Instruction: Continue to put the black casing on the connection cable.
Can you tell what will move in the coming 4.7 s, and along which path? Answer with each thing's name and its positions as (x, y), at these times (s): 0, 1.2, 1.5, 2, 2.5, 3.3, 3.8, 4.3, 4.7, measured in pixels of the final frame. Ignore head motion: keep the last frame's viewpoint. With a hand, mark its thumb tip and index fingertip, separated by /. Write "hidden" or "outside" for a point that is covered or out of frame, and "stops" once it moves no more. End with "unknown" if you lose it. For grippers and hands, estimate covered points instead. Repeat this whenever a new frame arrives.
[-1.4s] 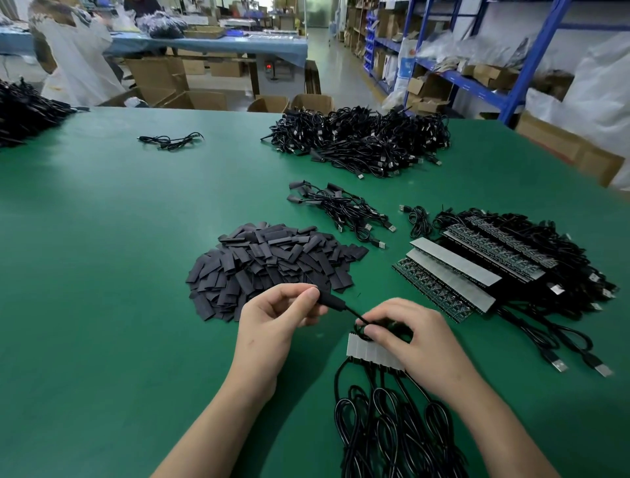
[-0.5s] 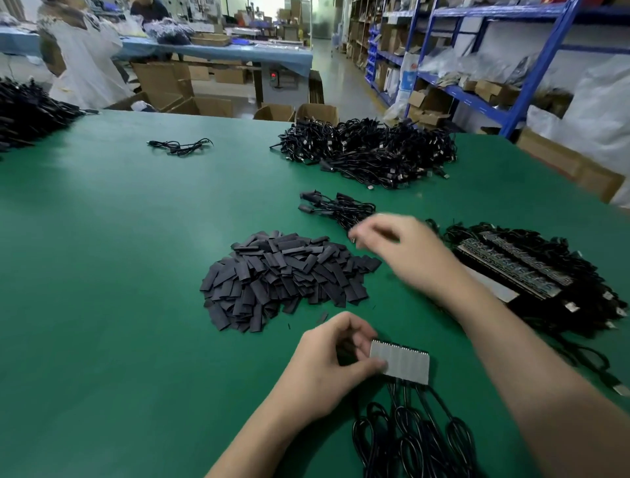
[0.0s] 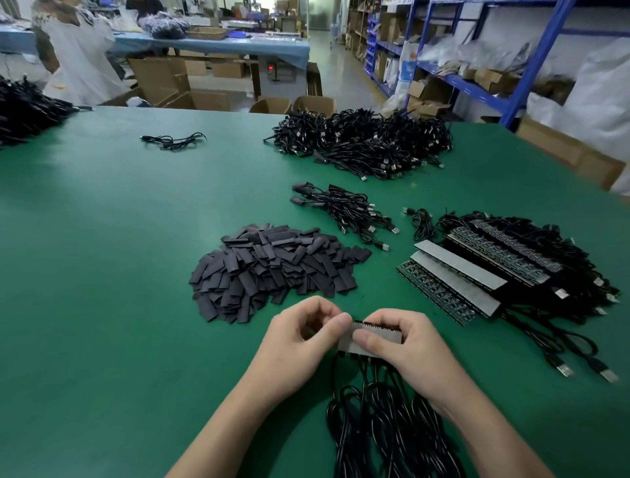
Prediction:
coiled black USB cable with small board: hidden hidden hidden (339, 396) (332, 395) (388, 315) (402, 304) (402, 332) (403, 334)
left hand: (347, 317)/(342, 331) (348, 308)/(327, 340) (344, 311)/(327, 342) (347, 309)/(328, 344) (346, 308)/(347, 323) (258, 293)/(240, 267) (273, 278)/(253, 261) (366, 350)/(361, 300) (362, 333)/(358, 287)
right hand: (352, 331)/(350, 331) (345, 332)/(349, 328) (344, 335)/(350, 333) (354, 330)/(354, 330) (340, 344)/(328, 333) (383, 309)/(382, 319) (399, 300)/(389, 308) (372, 317)/(361, 330) (361, 326)/(352, 321)

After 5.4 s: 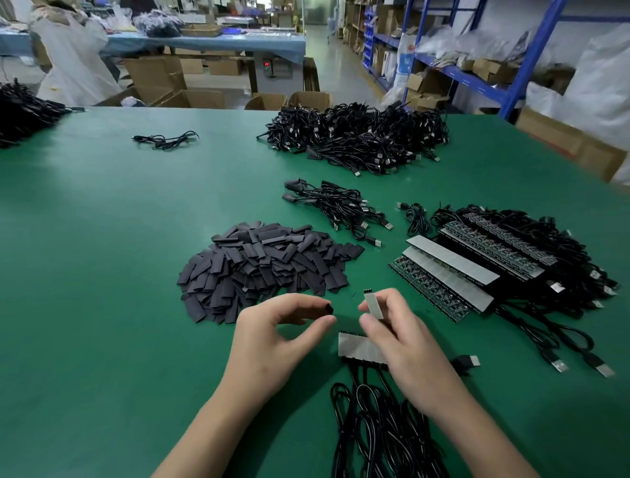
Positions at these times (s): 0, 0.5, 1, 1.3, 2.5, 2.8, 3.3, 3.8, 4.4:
coiled black USB cable with small board: (384, 323) (384, 335) (383, 339) (383, 343) (387, 341) (383, 345) (386, 340) (386, 339) (385, 334)
flat black casing sleeve: (326, 309) (319, 321) (320, 328) (323, 329) (326, 327) (332, 337) (332, 336) (335, 334) (342, 310)
left hand: (330, 319)/(330, 309) (330, 323)/(322, 314) (329, 328)/(328, 320) (330, 331)/(328, 323) (333, 337)/(334, 318) (342, 345)/(342, 331) (339, 340)/(339, 329) (345, 341)/(344, 322) (332, 316)/(331, 289)
right hand: (361, 315)/(365, 322) (358, 321)/(352, 341) (355, 330)/(351, 350) (354, 336)/(349, 352) (355, 332)/(351, 350) (348, 336)/(345, 350) (350, 339)/(356, 348) (352, 338)/(351, 334) (361, 328)/(363, 321)

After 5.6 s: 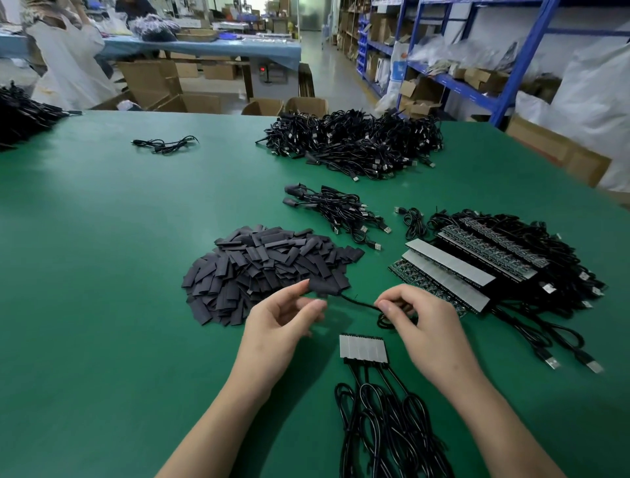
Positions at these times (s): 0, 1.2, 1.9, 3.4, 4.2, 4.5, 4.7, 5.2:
circuit board strip with attached black cables: (377, 409) (377, 412) (378, 406) (380, 405) (376, 422) stops
coiled black USB cable with small board: hidden hidden hidden (361, 329) (363, 320) (364, 327) (367, 312) (373, 327)
flat black casing sleeve: hidden hidden hidden hidden hidden hidden (303, 261) (310, 306)
left hand: (320, 303)/(312, 280) (364, 367)/(345, 331) (350, 321)/(347, 338) (328, 296)/(329, 300) (283, 258)/(290, 245) (287, 259)/(291, 247) (309, 267)/(308, 252) (314, 318)/(314, 303)
right hand: (381, 306)/(376, 309) (352, 338)/(358, 330) (352, 337)/(347, 330) (349, 321)/(348, 341) (342, 312)/(354, 323) (336, 321)/(352, 338) (339, 302)/(345, 320) (356, 312)/(372, 340)

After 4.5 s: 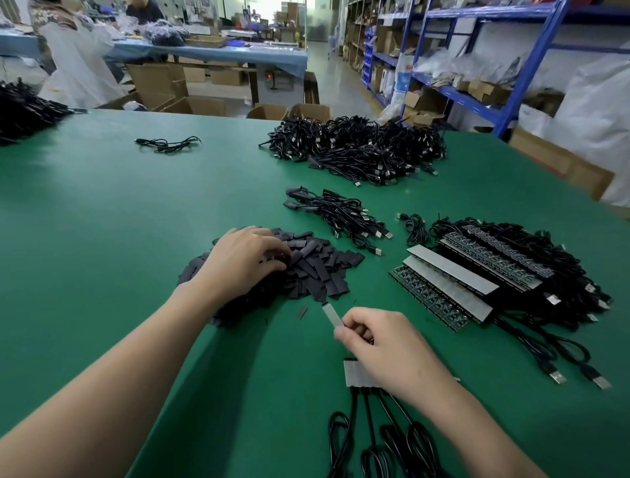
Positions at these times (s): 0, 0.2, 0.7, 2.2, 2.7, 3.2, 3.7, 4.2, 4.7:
coiled black USB cable with small board: (362, 333) (366, 317) (372, 333) (366, 351) (368, 345) (370, 346) (375, 336) (372, 338) (363, 354)
flat black casing sleeve: hidden (301, 263) (308, 309) (315, 344) (316, 347) (318, 351) (328, 320) stops
left hand: (286, 261)/(290, 249) (307, 269)/(308, 253) (311, 321)/(311, 306) (324, 351)/(329, 340) (329, 353)/(333, 341) (329, 354)/(334, 342) (317, 326)/(316, 302) (309, 318)/(314, 302) (315, 321)/(318, 306)
right hand: (334, 325)/(350, 344) (338, 306)/(343, 324) (354, 317)/(370, 347) (335, 342)/(349, 366) (340, 339)/(342, 355) (339, 340)/(340, 353) (347, 321)/(345, 339) (341, 332)/(333, 334) (341, 330)/(335, 321)

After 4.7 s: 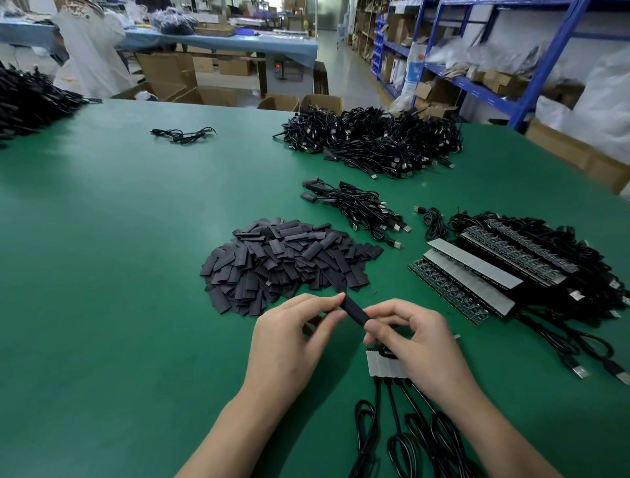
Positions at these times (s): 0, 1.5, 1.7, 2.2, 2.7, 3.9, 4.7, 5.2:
circuit board strip with attached black cables: (400, 422) (400, 422) (397, 420) (404, 423) (399, 418) (383, 411) (389, 409) (389, 414)
coiled black USB cable with small board: (389, 345) (401, 265) (380, 184) hidden hidden hidden hidden hidden
flat black casing sleeve: (354, 310) (359, 228) (340, 155) hidden hidden hidden hidden hidden
left hand: (341, 311)/(343, 297) (348, 307)/(331, 283) (393, 353)/(366, 328) (387, 377)/(374, 341) (373, 325)/(355, 355) (366, 309)/(370, 344) (368, 319)/(342, 350) (368, 320)/(346, 347)
right hand: (365, 321)/(361, 311) (400, 275)/(398, 277) (373, 189)/(378, 185) (384, 328)/(381, 333) (375, 337)/(370, 344) (370, 334)/(357, 348) (378, 334)/(372, 327) (374, 340)/(382, 359)

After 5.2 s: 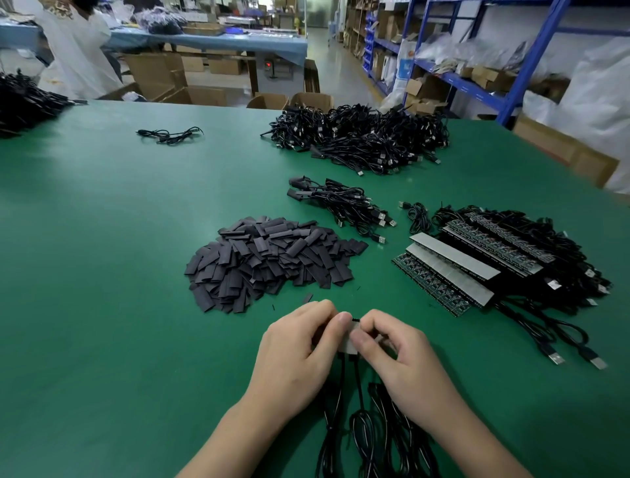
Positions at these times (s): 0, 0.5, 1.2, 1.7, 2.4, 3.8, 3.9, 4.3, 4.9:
circuit board strip with attached black cables: (366, 404) (365, 413) (364, 415) (362, 415) (371, 411) (371, 415) (374, 415) (379, 411) (379, 411)
coiled black USB cable with small board: hidden hidden hidden hidden (325, 420) (328, 415) (328, 407) (331, 397) (466, 364)
left hand: (346, 314)/(325, 340) (350, 307)/(358, 354) (344, 307)/(350, 362) (348, 307)/(351, 362) (353, 337)/(320, 356) (353, 344)/(323, 363) (345, 337)/(322, 361) (344, 325)/(317, 349) (326, 287)/(334, 283)
right hand: (352, 333)/(361, 351) (342, 339)/(354, 356) (347, 334)/(359, 355) (345, 334)/(354, 353) (358, 332)/(361, 355) (351, 336)/(365, 358) (357, 330)/(366, 354) (355, 327)/(349, 310) (436, 279)/(429, 305)

